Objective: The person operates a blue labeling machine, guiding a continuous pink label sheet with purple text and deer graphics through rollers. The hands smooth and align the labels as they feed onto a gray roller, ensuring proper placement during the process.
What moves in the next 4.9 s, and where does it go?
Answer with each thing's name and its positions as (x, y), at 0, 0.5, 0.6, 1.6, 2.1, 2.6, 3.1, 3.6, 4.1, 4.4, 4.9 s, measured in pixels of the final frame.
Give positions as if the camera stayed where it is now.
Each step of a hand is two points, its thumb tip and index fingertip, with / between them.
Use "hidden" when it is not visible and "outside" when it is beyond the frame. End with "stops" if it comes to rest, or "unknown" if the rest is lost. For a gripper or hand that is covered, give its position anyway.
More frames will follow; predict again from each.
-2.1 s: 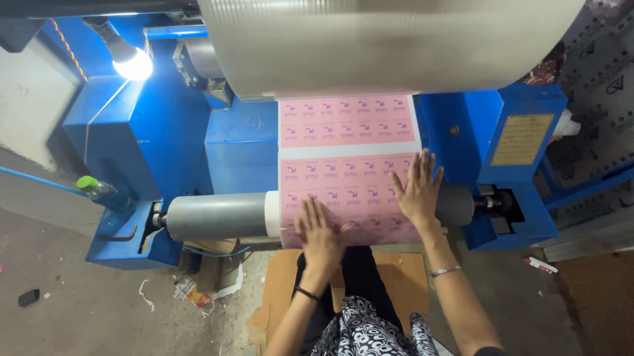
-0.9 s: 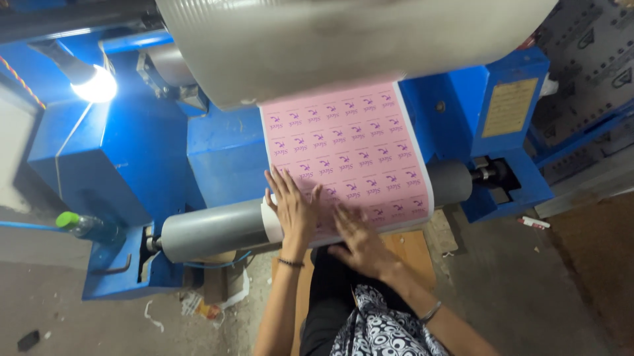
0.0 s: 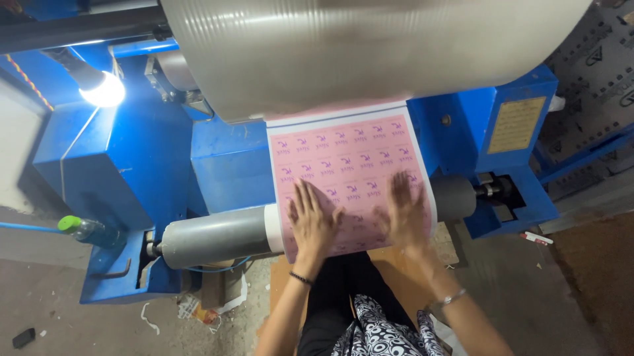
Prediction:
left hand: (343, 205)/(304, 182) (333, 197)/(295, 172) (329, 185)/(291, 163) (342, 212)/(311, 187) (322, 201)/(295, 178) (343, 257)/(326, 230) (330, 196)/(294, 175) (329, 225)/(303, 198) (331, 225)/(295, 203) (330, 231)/(301, 208) (365, 254)/(338, 221)
right hand: (373, 208)/(392, 172) (327, 249)/(326, 215) (329, 253)/(329, 216) (383, 192)/(404, 154) (322, 258)/(320, 227) (371, 171)/(393, 142) (357, 228)/(370, 192) (323, 225)/(329, 190) (384, 160)/(409, 132) (324, 238)/(329, 203) (382, 174)/(411, 143)

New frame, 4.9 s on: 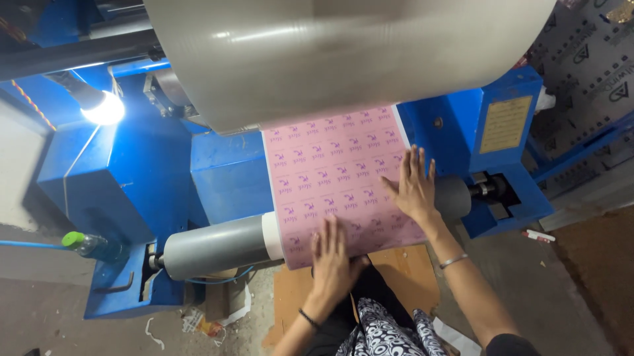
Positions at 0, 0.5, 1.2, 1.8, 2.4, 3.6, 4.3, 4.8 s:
left hand: (364, 259)/(336, 226) (320, 188)/(284, 170) (317, 193)/(280, 173) (364, 253)/(334, 218) (366, 259)/(335, 223) (323, 194)/(286, 176) (340, 218)/(306, 193) (362, 261)/(335, 226)
right hand: (377, 179)/(405, 149) (334, 268)/(336, 227) (322, 263)/(325, 221) (341, 204)/(359, 164) (379, 178)/(403, 148) (334, 260)/(329, 226) (332, 216)/(346, 179) (390, 182)/(412, 156)

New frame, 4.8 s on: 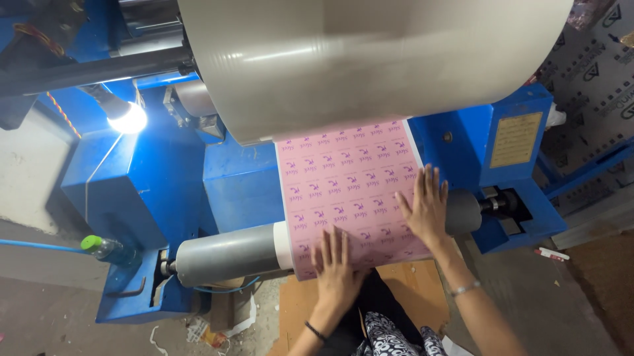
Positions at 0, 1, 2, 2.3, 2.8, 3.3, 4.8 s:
left hand: (367, 269)/(341, 234) (349, 273)/(325, 250) (346, 254)/(313, 234) (341, 216)/(305, 199) (357, 291)/(336, 270) (332, 206)/(298, 189) (357, 245)/(335, 219)
right hand: (395, 191)/(417, 166) (354, 201)/(375, 168) (331, 220)/(347, 189) (349, 263)/(349, 241) (370, 179)/(396, 155) (361, 267)/(366, 240) (387, 182)/(413, 160)

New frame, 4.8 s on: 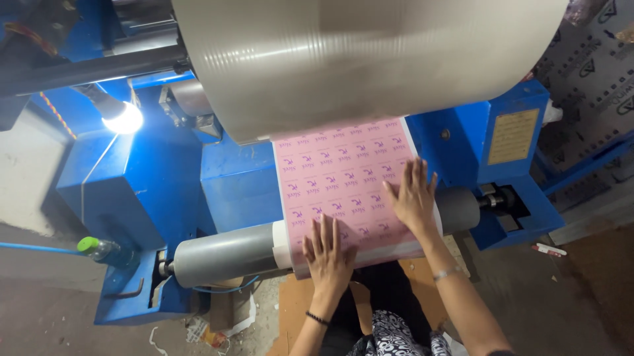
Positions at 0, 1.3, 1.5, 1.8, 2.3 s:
left hand: (356, 246)/(334, 220) (366, 297)/(342, 264) (362, 284)/(335, 261) (341, 240)/(311, 218) (349, 271)/(322, 250)
right hand: (385, 183)/(410, 161) (361, 207)/(379, 180) (351, 245)/(364, 214) (375, 239)/(382, 221) (353, 231)/(365, 202)

